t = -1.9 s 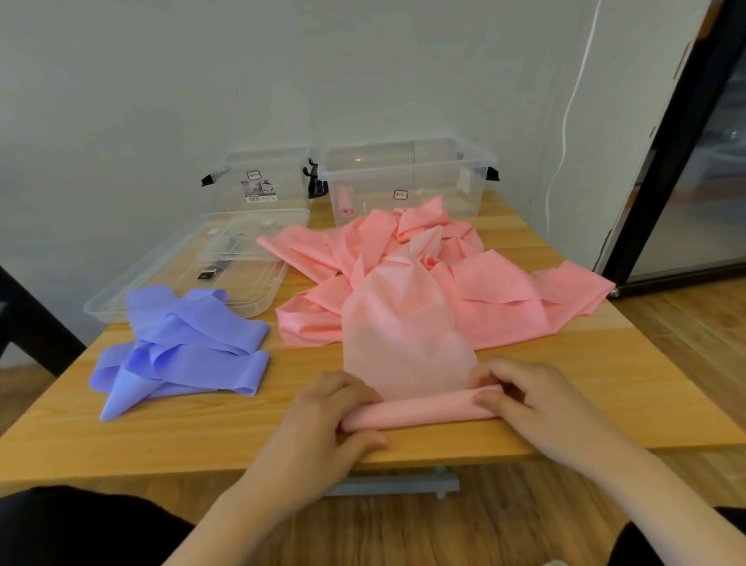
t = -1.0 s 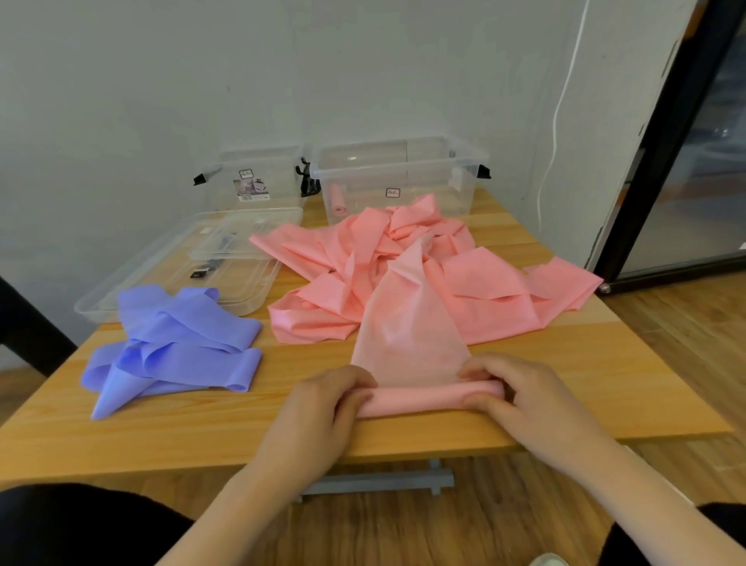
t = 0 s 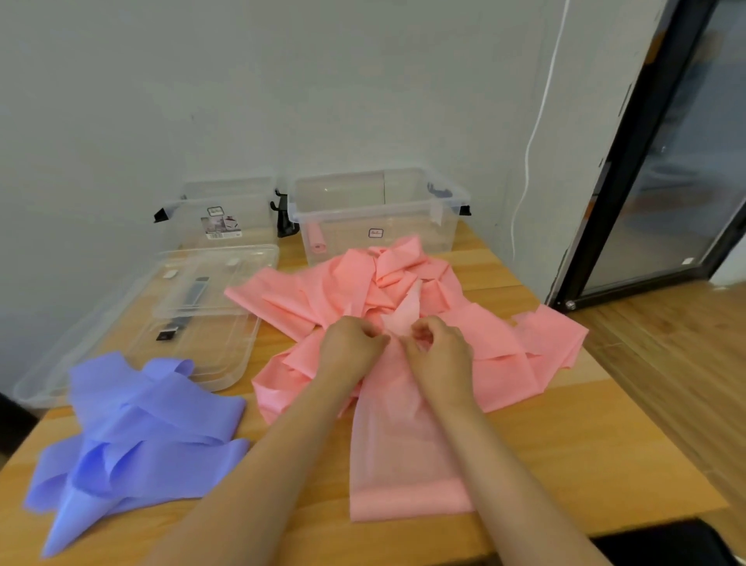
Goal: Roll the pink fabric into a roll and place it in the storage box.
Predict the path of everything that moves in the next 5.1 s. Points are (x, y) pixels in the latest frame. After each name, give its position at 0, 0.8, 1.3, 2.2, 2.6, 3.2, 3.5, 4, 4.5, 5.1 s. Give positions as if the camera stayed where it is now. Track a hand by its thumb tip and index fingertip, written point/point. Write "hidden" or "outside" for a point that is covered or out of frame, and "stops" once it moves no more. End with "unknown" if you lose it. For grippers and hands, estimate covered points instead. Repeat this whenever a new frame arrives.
pale pink fabric strip: (402, 449) (412, 417) (417, 405) (415, 405) (413, 396) (407, 379) (409, 358) (409, 392) (430, 477) (425, 473)
left hand: (383, 335)/(380, 351) (406, 322)/(409, 292) (431, 298)/(435, 301) (394, 305)/(403, 321) (383, 275)/(396, 274) (368, 270)/(367, 241) (352, 242)/(351, 209) (344, 268)/(332, 245) (427, 517)/(420, 469) (390, 482)/(392, 460)
right hand: (402, 337)/(408, 331) (431, 307)/(438, 308) (479, 308)/(475, 326) (443, 306)/(447, 319) (432, 320)/(455, 331) (424, 290)/(434, 272) (437, 232)/(436, 213) (424, 267)/(422, 257) (458, 447)/(443, 430) (455, 490)/(449, 466)

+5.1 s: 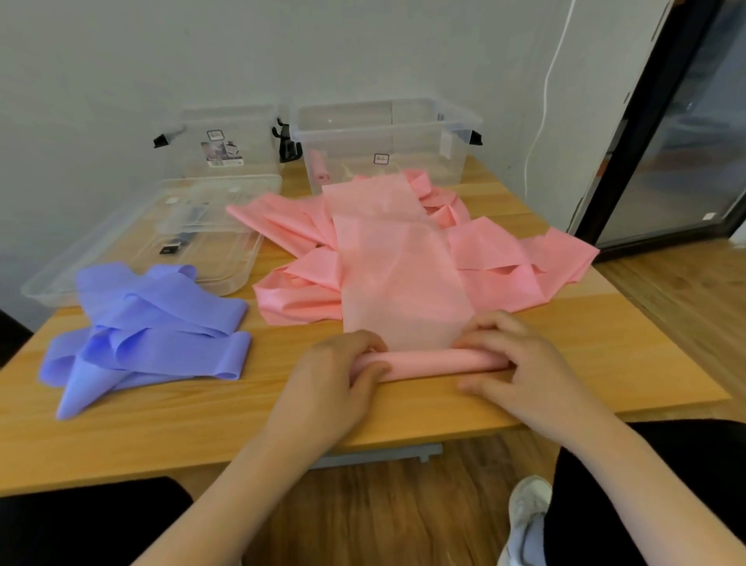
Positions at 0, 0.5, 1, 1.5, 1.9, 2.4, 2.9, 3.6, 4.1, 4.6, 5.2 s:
left hand: (386, 364)/(390, 350) (385, 360)/(394, 349) (383, 365)/(382, 353) (395, 371)/(399, 334) (370, 366)/(377, 348) (372, 374)/(372, 361) (372, 376)/(377, 363) (368, 366)/(375, 341) (378, 386)/(373, 352) (380, 380)/(382, 361) (388, 389)/(390, 360)
right hand: (451, 377)/(446, 351) (474, 351)/(456, 345) (462, 372)/(453, 343) (444, 363)/(442, 312) (465, 349)/(449, 349) (459, 369)/(452, 345) (456, 381)/(454, 350) (450, 373)/(439, 348) (463, 356)/(456, 347) (450, 377)/(448, 357) (466, 362)/(462, 352)

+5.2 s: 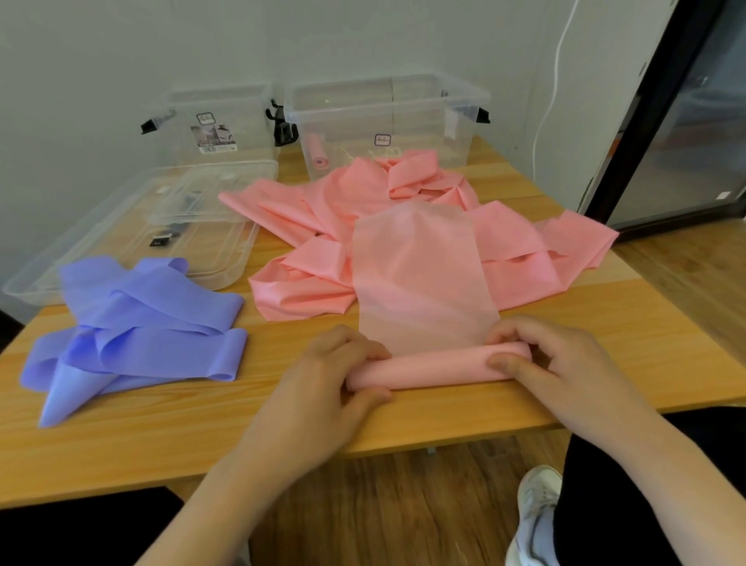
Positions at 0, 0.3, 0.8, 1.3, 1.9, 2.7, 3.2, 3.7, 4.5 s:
pale pink fabric strip: (435, 364) (436, 362) (436, 358) (440, 355) (443, 348) (443, 348) (441, 357) (447, 353) (441, 348)
left hand: (397, 391)/(398, 358) (399, 391)/(399, 343) (380, 370)/(399, 343) (421, 369)/(409, 299) (386, 362)/(396, 330) (387, 375)/(407, 299) (395, 350)/(394, 336) (398, 373)/(393, 334) (394, 354)/(391, 325)
right hand: (481, 358)/(478, 349) (483, 362)/(478, 346) (483, 372)/(468, 342) (480, 325)/(476, 302) (495, 331)/(496, 326) (492, 349)/(482, 295) (502, 336)/(503, 340) (489, 346)/(478, 305) (487, 344)/(475, 334)

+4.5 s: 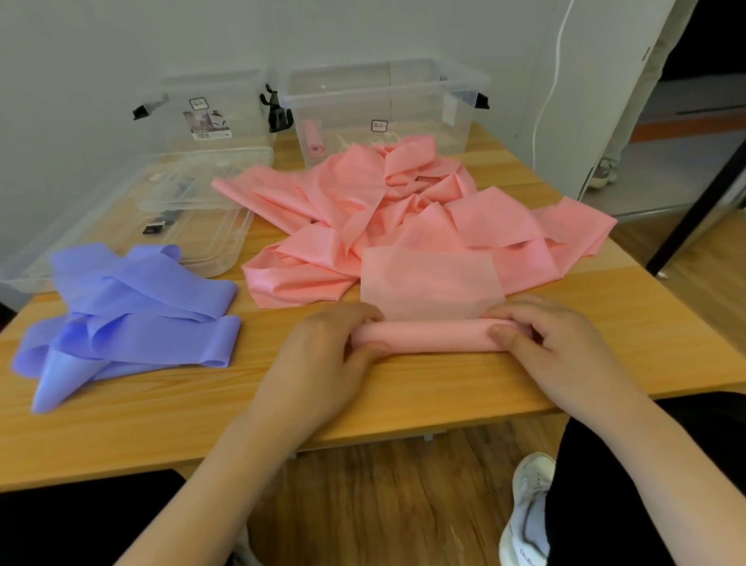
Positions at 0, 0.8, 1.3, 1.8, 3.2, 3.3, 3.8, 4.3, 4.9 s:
pale pink fabric strip: (435, 335) (438, 323) (438, 304) (428, 238) (336, 114) (336, 124) (321, 131) stops
pink fabric strip: hidden (322, 89) (322, 89) (322, 89) (322, 89) (322, 89) (322, 89) (322, 89) (365, 179)
left hand: (388, 340)/(385, 312) (388, 320)/(386, 297) (442, 355)/(428, 286) (406, 228)/(417, 214) (317, 45)/(285, 53) (315, 45)/(283, 58) (321, 77)/(292, 87) (325, 69)/(301, 82) (363, 180)/(345, 152)
right hand: (481, 331)/(470, 320) (472, 340)/(467, 295) (476, 329)/(465, 294) (482, 284)/(472, 254) (336, 118)/(342, 123) (334, 128)/(342, 133) (322, 133)/(317, 138) (362, 69)/(359, 61) (358, 193)/(388, 203)

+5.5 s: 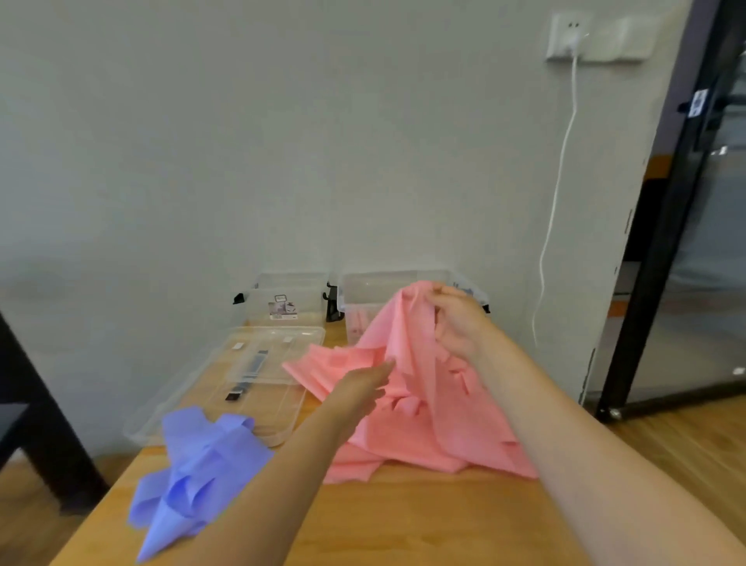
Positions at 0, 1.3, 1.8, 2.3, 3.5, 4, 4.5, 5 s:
pink fabric strip: (420, 362) (405, 333) (390, 321) (393, 419) (386, 433) (388, 440) (396, 427) (403, 423)
left hand: (396, 360)/(392, 371) (392, 295)/(406, 294) (378, 267)/(391, 259) (361, 374)/(362, 355) (352, 380)/(352, 383) (367, 398)/(367, 388) (362, 360)/(369, 384) (380, 341)/(389, 341)
right hand: (422, 296)/(415, 289) (412, 265)/(410, 232) (409, 264)/(408, 242) (431, 365)/(437, 342) (411, 410)/(416, 401) (418, 381)/(411, 401) (409, 349)/(410, 331) (429, 368)/(413, 394)

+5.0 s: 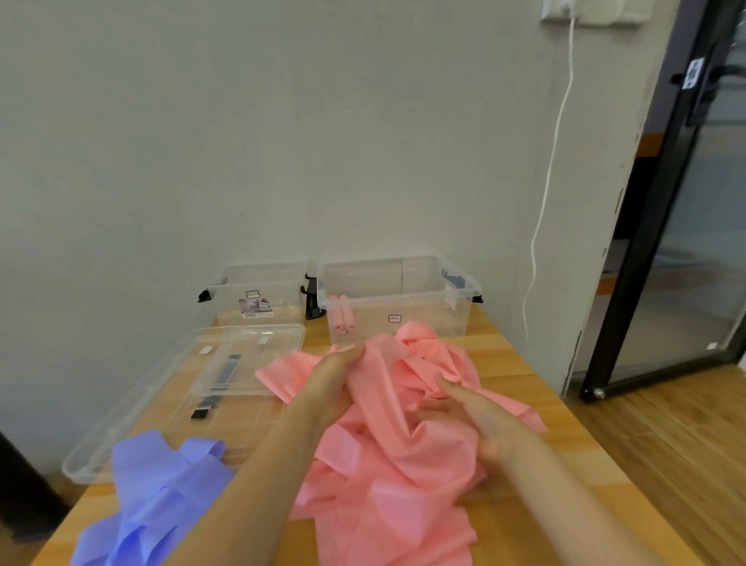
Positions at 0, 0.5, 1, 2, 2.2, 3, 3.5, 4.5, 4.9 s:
pink fabric strip: (402, 449) (401, 416) (418, 401) (426, 437) (425, 409) (404, 464) (415, 473) (427, 433) (400, 404)
left hand: (369, 348)/(379, 347) (334, 324)/(371, 352) (364, 311)/(396, 336) (382, 330)/(394, 321) (388, 296)/(393, 295) (376, 389)/(407, 416) (393, 446)/(389, 417) (393, 325)/(401, 319) (371, 280)/(372, 284)
right hand: (428, 378)/(409, 408) (391, 310)/(394, 309) (430, 296)/(429, 295) (454, 353)/(429, 376) (442, 303)/(417, 314) (456, 426)/(424, 395) (451, 376)/(428, 405) (460, 319)/(457, 328) (431, 293)/(432, 295)

